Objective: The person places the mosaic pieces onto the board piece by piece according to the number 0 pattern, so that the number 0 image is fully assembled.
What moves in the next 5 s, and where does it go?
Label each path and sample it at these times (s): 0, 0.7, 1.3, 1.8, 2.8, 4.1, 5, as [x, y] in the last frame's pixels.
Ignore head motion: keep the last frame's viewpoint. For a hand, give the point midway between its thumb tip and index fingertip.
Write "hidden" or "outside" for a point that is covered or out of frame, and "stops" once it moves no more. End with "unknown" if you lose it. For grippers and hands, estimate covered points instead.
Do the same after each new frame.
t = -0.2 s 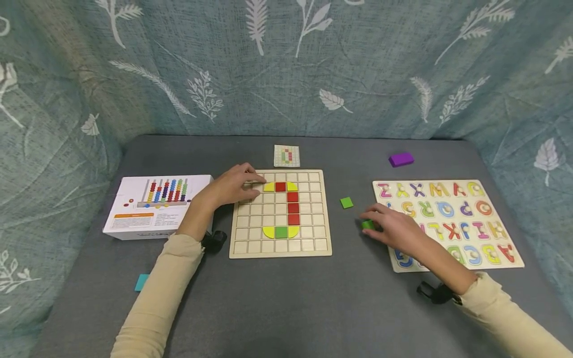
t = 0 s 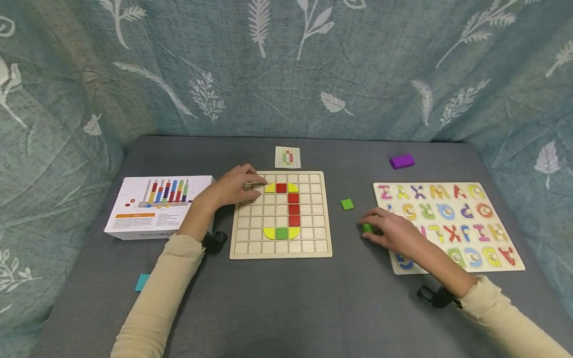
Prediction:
green square mosaic tile: [367, 228] [367, 230] [368, 230] [365, 230] [355, 222] [269, 198] [269, 197]
right hand: [348, 230] [344, 230] [350, 230] [348, 230] [337, 223] [255, 201] [263, 205]

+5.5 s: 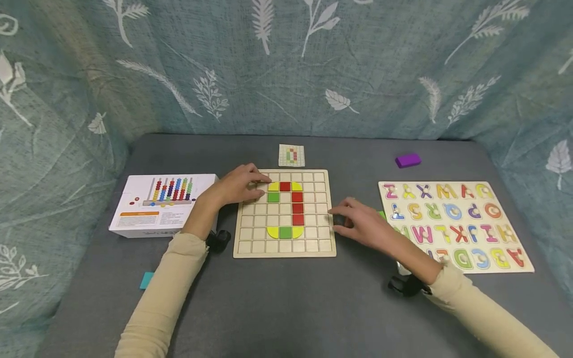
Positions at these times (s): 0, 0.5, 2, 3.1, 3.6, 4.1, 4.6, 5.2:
green square mosaic tile: [381, 215] hidden [375, 218] [376, 217] [373, 218] [356, 207] [285, 205] [274, 207]
right hand: [318, 220] [343, 215] [358, 219] [359, 217] [356, 217] [336, 210] [272, 210] [259, 211]

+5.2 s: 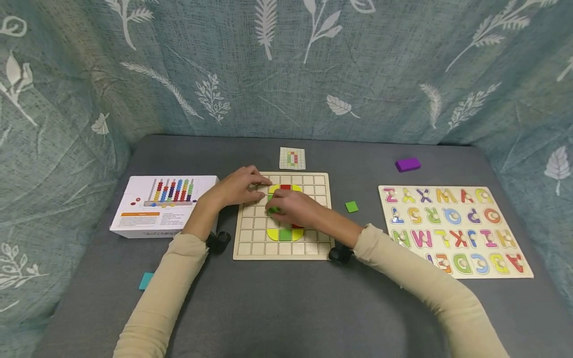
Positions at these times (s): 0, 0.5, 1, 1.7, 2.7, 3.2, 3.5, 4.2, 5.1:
right hand: [259, 214] [260, 215] [260, 216] [280, 221] [332, 208] stops

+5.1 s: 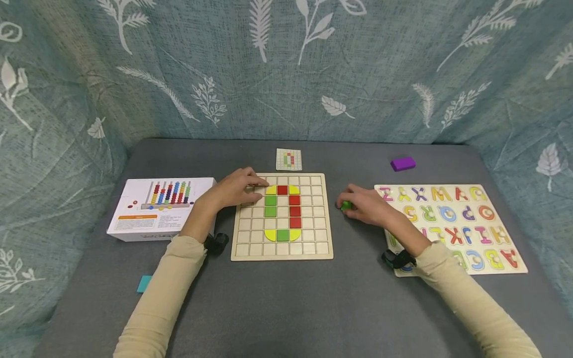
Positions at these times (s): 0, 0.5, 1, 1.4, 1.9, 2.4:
green square mosaic tile: [346, 205] [328, 201] [271, 220] [267, 222] [270, 222] hidden
right hand: [328, 209] [308, 206] [256, 225] stops

